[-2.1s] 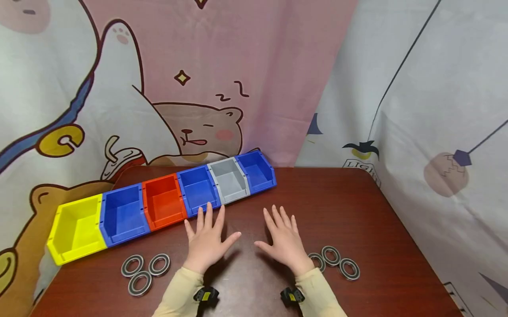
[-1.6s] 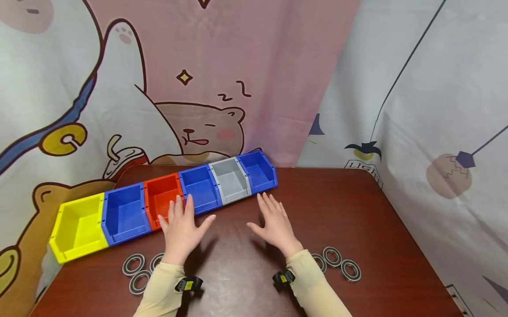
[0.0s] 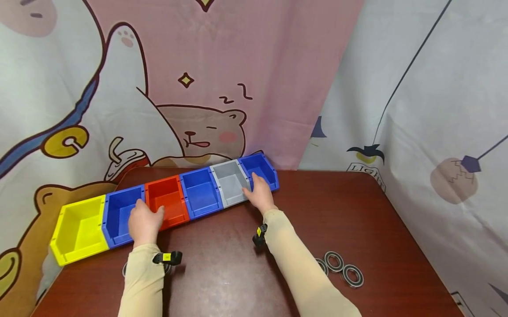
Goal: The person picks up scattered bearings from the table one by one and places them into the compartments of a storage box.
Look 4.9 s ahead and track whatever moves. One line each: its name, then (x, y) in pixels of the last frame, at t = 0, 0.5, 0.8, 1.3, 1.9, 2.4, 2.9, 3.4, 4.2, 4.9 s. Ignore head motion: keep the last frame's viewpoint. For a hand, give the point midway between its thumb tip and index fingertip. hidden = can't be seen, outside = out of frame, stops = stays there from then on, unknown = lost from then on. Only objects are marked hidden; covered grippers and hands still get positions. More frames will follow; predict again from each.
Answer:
multicolored six-compartment storage box: (175, 201) (176, 201) (176, 201) (187, 201) (223, 198) (245, 201) (252, 204) stops
left hand: (152, 208) (148, 212) (147, 214) (159, 208) (191, 198) (214, 199) (222, 202) stops
right hand: (250, 181) (250, 181) (251, 181) (266, 184) (301, 192) (322, 201) (329, 207) (329, 210) (330, 210) (342, 230)

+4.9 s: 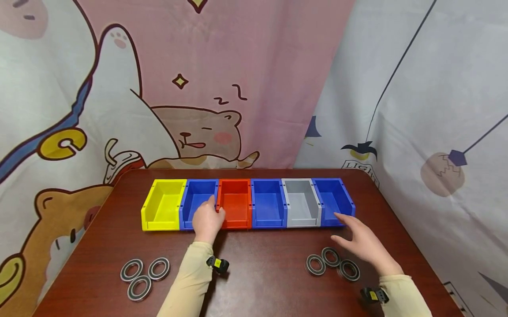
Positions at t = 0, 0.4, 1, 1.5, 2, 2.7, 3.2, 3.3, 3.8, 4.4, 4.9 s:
metal ball bearing: (349, 270) (349, 270) (349, 270) (349, 270) (353, 261) (344, 221) (333, 203) (332, 203) (329, 202) stops
right hand: (337, 227) (340, 244) (344, 269) (347, 272) (350, 261) (342, 221) (334, 204) (332, 203) (328, 203) stops

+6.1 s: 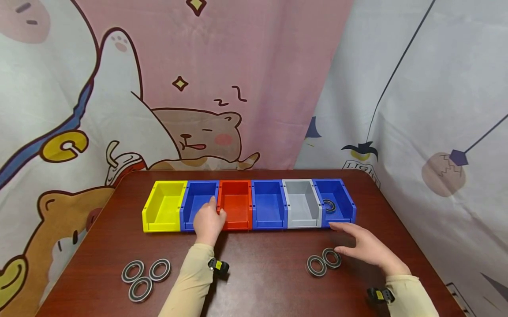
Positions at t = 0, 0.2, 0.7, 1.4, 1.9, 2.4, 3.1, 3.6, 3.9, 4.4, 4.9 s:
metal ball bearing: (331, 258) (331, 258) (331, 258) (331, 258) (332, 253) (323, 232) (306, 205) (299, 204) (297, 205) stops
right hand: (336, 238) (334, 247) (329, 258) (330, 261) (330, 256) (323, 234) (305, 206) (299, 204) (297, 206) stops

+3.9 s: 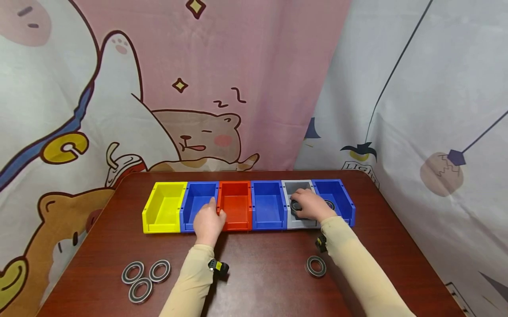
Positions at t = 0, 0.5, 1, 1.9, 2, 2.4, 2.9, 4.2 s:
right hand: (296, 207) (296, 209) (297, 210) (301, 210) (303, 211) (308, 219) (313, 239) (314, 271)

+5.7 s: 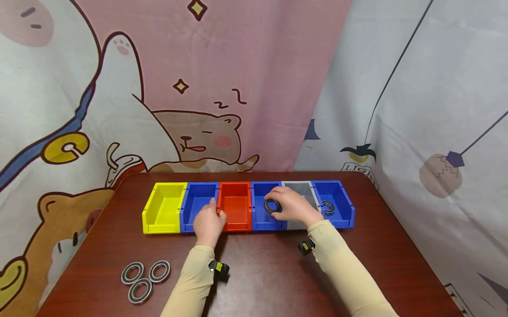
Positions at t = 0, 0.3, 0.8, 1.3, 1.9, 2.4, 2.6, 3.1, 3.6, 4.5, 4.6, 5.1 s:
left hand: (219, 206) (219, 206) (219, 206) (219, 206) (219, 206) (219, 206) (219, 206) (219, 206) (219, 205) (220, 206) (220, 207) (207, 225)
right hand: (271, 208) (267, 207) (265, 209) (265, 211) (263, 209) (270, 204) (280, 200) (320, 192) (348, 194) (353, 201) stops

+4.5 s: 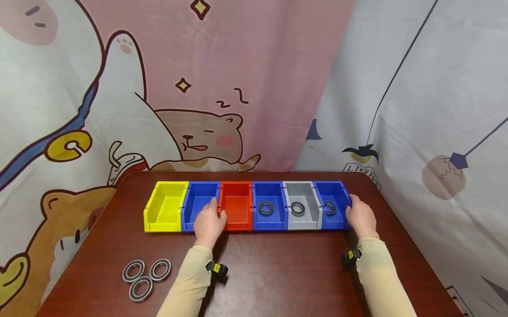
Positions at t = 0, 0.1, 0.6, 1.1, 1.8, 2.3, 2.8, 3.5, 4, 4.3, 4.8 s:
metal ball bearing: (160, 270) (160, 270) (160, 270) (162, 269) (164, 268) (164, 266) (181, 256) (226, 214) (239, 203) (242, 206) (243, 209)
left hand: (221, 206) (221, 206) (208, 224) (186, 243) (176, 269) (168, 272) (185, 259) (231, 216) (242, 206) (243, 208) (244, 211)

